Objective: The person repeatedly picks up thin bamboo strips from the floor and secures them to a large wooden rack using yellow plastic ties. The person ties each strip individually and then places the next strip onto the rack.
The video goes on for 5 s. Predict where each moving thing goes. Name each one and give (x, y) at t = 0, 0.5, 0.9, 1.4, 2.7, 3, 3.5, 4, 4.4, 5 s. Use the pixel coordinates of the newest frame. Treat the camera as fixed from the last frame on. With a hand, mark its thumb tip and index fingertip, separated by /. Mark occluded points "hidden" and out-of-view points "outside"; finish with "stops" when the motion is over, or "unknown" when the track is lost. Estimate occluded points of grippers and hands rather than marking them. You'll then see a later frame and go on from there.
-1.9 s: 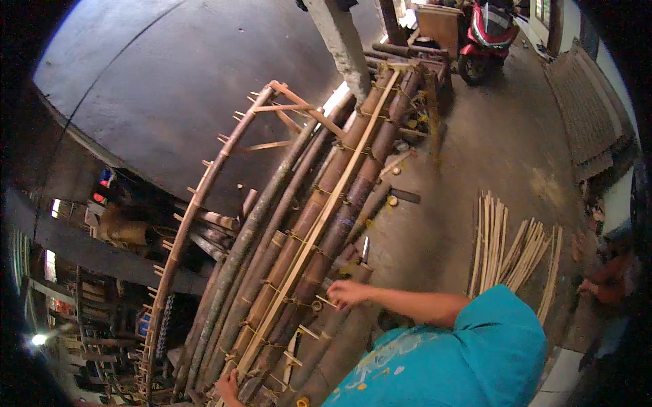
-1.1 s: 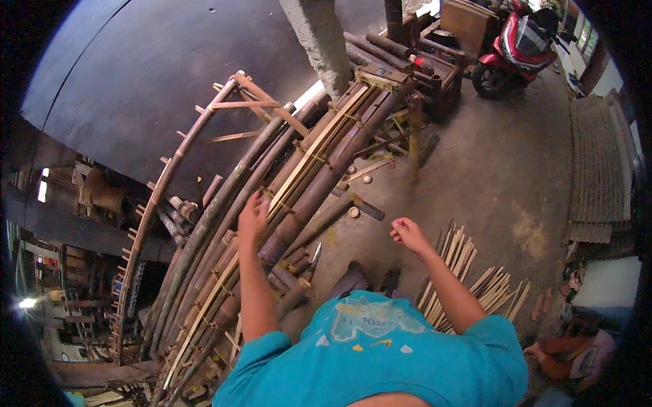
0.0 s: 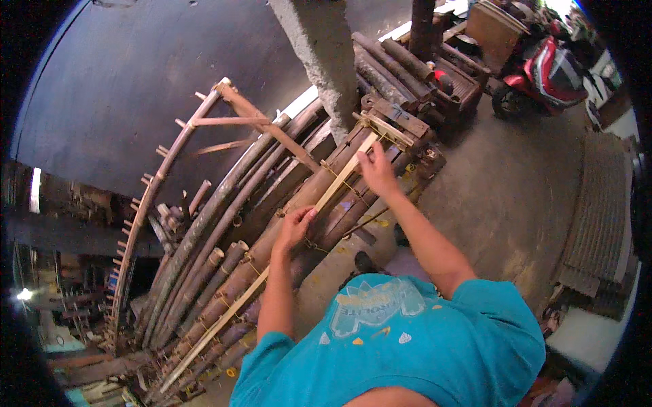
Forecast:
pale bamboo strip: (285, 246) (285, 247) (285, 243) (294, 244) (292, 245) (294, 236) (284, 249) (284, 249) (261, 276) (269, 271)
yellow twine bundle: hidden hidden (297, 239) (309, 171) hidden hidden hidden hidden hidden hidden
yellow twine bundle: hidden hidden hidden hidden (361, 198) (398, 199) (422, 147) hidden hidden hidden
yellow twine bundle: hidden hidden hidden hidden hidden hidden hidden hidden (350, 231) (304, 271)
left hand: (316, 211)/(314, 210) (331, 195)/(330, 189) (341, 185)/(335, 179) (338, 178)/(337, 179) (374, 155)/(368, 154) (378, 146)/(376, 145) (341, 99)/(343, 104) (275, 180)/(270, 181) (303, 233)/(294, 225) (299, 229)/(300, 229)
right hand: (361, 153)/(363, 150) (364, 212)/(359, 220) (303, 190)/(305, 187) (358, 231)/(366, 232) (345, 177)/(336, 174) (342, 120)/(344, 125) (420, 157)/(426, 170) (354, 247)/(350, 240) (249, 240)/(252, 243) (316, 274)/(330, 274)

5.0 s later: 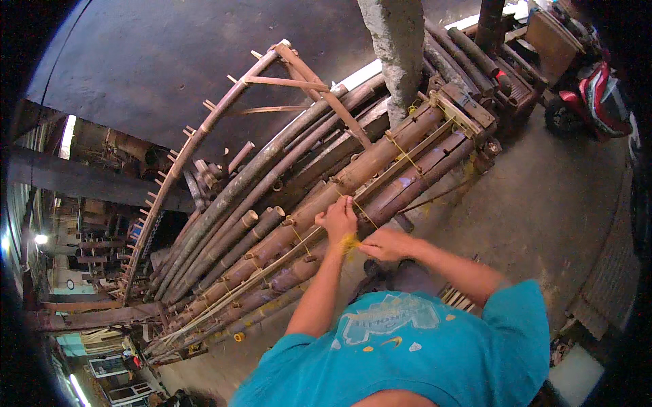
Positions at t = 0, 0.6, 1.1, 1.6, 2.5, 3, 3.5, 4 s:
pale bamboo strip: (308, 239) (303, 236) (273, 265) (281, 261) (277, 264) (292, 248) (268, 268) (272, 263)
yellow twine bundle: (349, 243) (402, 217) hidden hidden hidden hidden hidden hidden
yellow twine bundle: hidden hidden (322, 251) (330, 265) (342, 283) (359, 291) hidden hidden
left hand: (350, 198)/(351, 200) (305, 167)/(306, 169) (303, 246)/(301, 237) (306, 242)/(308, 237) (295, 238)/(300, 237) (290, 189)/(289, 190) (269, 276)/(265, 265) (262, 266)/(264, 261)
right hand: (362, 249)/(376, 252) (408, 225)/(391, 225) (248, 238)/(249, 239) (277, 212)/(288, 207) (331, 287)/(330, 290) (347, 281)/(346, 292) (299, 282)/(286, 281) (227, 249)/(234, 257)

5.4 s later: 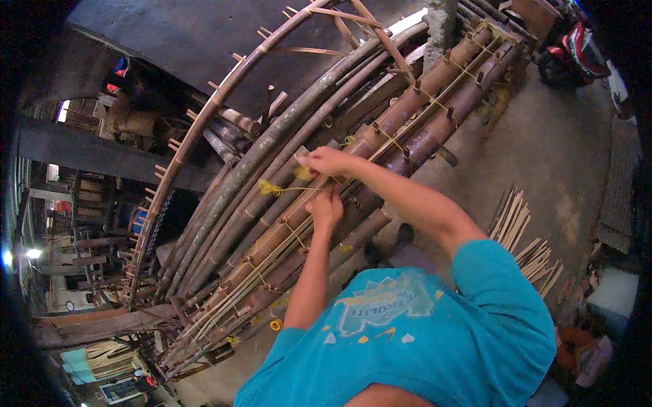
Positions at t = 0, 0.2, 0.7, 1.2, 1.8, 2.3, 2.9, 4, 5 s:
pale bamboo strip: (346, 184) (350, 182) (338, 191) (309, 220) (313, 221) (314, 220) (317, 216) (292, 239) (293, 239)
yellow twine bundle: (304, 172) (345, 247) hidden hidden hidden hidden hidden hidden hidden
yellow twine bundle: (270, 188) (282, 169) (306, 131) hidden hidden hidden hidden hidden hidden
yellow twine bundle: hidden hidden hidden (330, 240) hidden hidden (321, 269) hidden hidden
yellow twine bundle: hidden hidden hidden hidden hidden hidden hidden (207, 235) (272, 311)
left hand: (334, 189)/(336, 189) (337, 186)/(338, 187) (314, 161)/(313, 166) (297, 237)/(293, 234) (299, 231)/(301, 229) (296, 233)/(299, 229) (272, 188)/(276, 187) (268, 266)/(266, 260) (245, 230)/(248, 230)
right hand: (306, 157)/(314, 168) (354, 241)/(367, 239) (340, 259)/(340, 252) (257, 245)/(259, 253) (256, 228)/(253, 217) (261, 207)/(274, 207) (324, 277)/(325, 279) (225, 251)/(235, 245) (275, 316)/(276, 310)

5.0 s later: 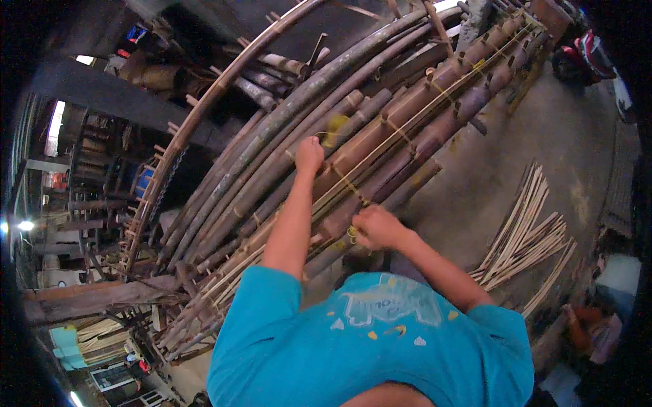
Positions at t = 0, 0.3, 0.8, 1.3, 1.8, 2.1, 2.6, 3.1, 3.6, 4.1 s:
pale bamboo strip: (372, 156) (342, 184) (354, 174) (352, 172) (352, 172) (352, 172) (346, 182) (340, 189) (328, 197) (287, 232)
yellow twine bundle: hidden hidden hidden hidden hidden hidden (213, 266) (215, 264) (217, 261) (260, 212)
yellow twine bundle: hidden hidden hidden hidden hidden hidden hidden (181, 259) (259, 297) (265, 304)
left hand: (317, 140)/(317, 145) (292, 219)/(288, 215) (299, 217)/(300, 212) (276, 183)/(281, 184) (273, 181)/(274, 182) (249, 241)/(251, 236) (263, 249)/(260, 243) (261, 250)/(263, 245) (257, 252)/(260, 250) (248, 205)/(251, 205)
right hand: (359, 239)/(358, 233) (314, 255)/(312, 247) (264, 201)/(276, 198) (305, 277)/(317, 276) (317, 256)/(322, 262) (303, 271)/(295, 276) (203, 262)/(213, 268) (187, 263)/(198, 261) (256, 295)/(266, 293) (268, 297)/(277, 295)

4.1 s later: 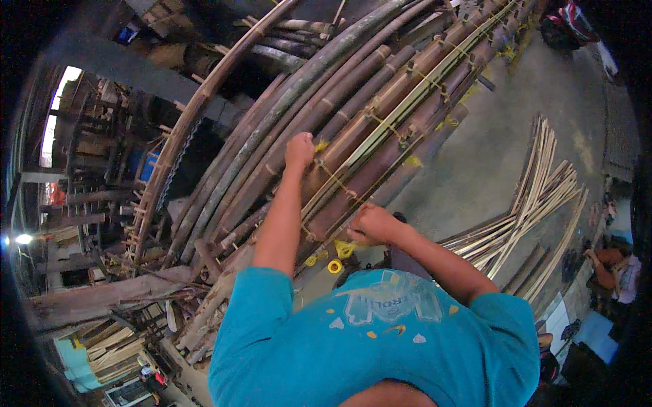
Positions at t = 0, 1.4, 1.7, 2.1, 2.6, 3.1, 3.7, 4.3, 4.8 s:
pale bamboo strip: (405, 105) (405, 105) (405, 105) (366, 153) (357, 158) (376, 134) hidden hidden hidden
dark-backed bamboo strip: hidden hidden hidden hidden hidden hidden hidden (506, 234) (595, 208)
yellow twine bundle: (320, 147) (244, 172) (269, 167) hidden hidden hidden hidden hidden hidden
yellow twine bundle: (344, 248) (307, 257) (304, 268) hidden hidden hidden hidden hidden hidden
yellow twine bundle: hidden hidden hidden (302, 240) (238, 288) (245, 229) hidden hidden hidden
yellow twine bundle: hidden hidden hidden hidden (264, 299) (296, 290) hidden hidden hidden
left hand: (307, 137)/(307, 142) (273, 184)/(280, 185) (266, 182)/(267, 183) (279, 256)/(275, 250) (271, 256)/(273, 249) (255, 206)/(254, 207) (458, 188)/(453, 183) (451, 193)/(443, 189) (505, 178)/(497, 180)
right hand: (350, 237)/(358, 234) (315, 267)/(328, 265) (316, 272)/(318, 265) (265, 260)/(265, 264) (264, 282)/(274, 281) (305, 288)/(306, 281) (480, 238)/(477, 240) (505, 233)/(504, 235) (589, 212)/(590, 212)

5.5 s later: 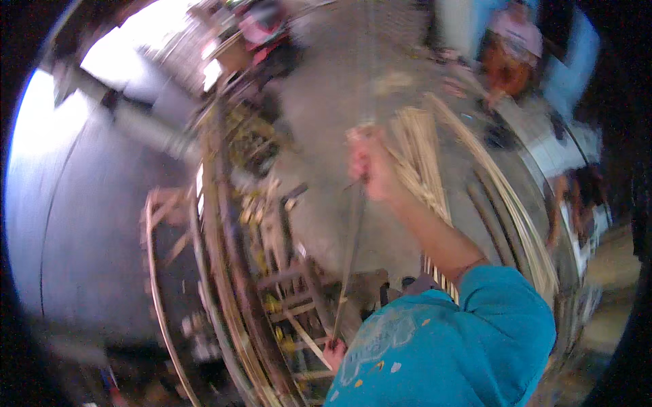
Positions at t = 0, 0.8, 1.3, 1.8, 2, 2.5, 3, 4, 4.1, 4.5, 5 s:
dark-backed bamboo strip: (360, 198) (298, 336) (231, 350) (242, 335) (248, 339) (216, 305) (202, 237) (194, 172) (195, 180) (200, 170) (209, 168)
left hand: (340, 343)/(340, 342) outside outside outside outside (240, 346)/(246, 348) (242, 345)/(245, 351) (204, 211)/(202, 215) (202, 180)/(199, 183) (203, 159)/(205, 162) (212, 148)/(211, 151)
right hand: (367, 131)/(358, 134) (218, 240)/(221, 236) (180, 212)/(175, 227) (180, 251)/(187, 258) (197, 261)/(202, 269) (190, 230)/(189, 239) (180, 188)/(178, 185) (191, 136)/(190, 133) (191, 143)/(190, 140) (199, 134)/(203, 136) (228, 137)/(233, 140)

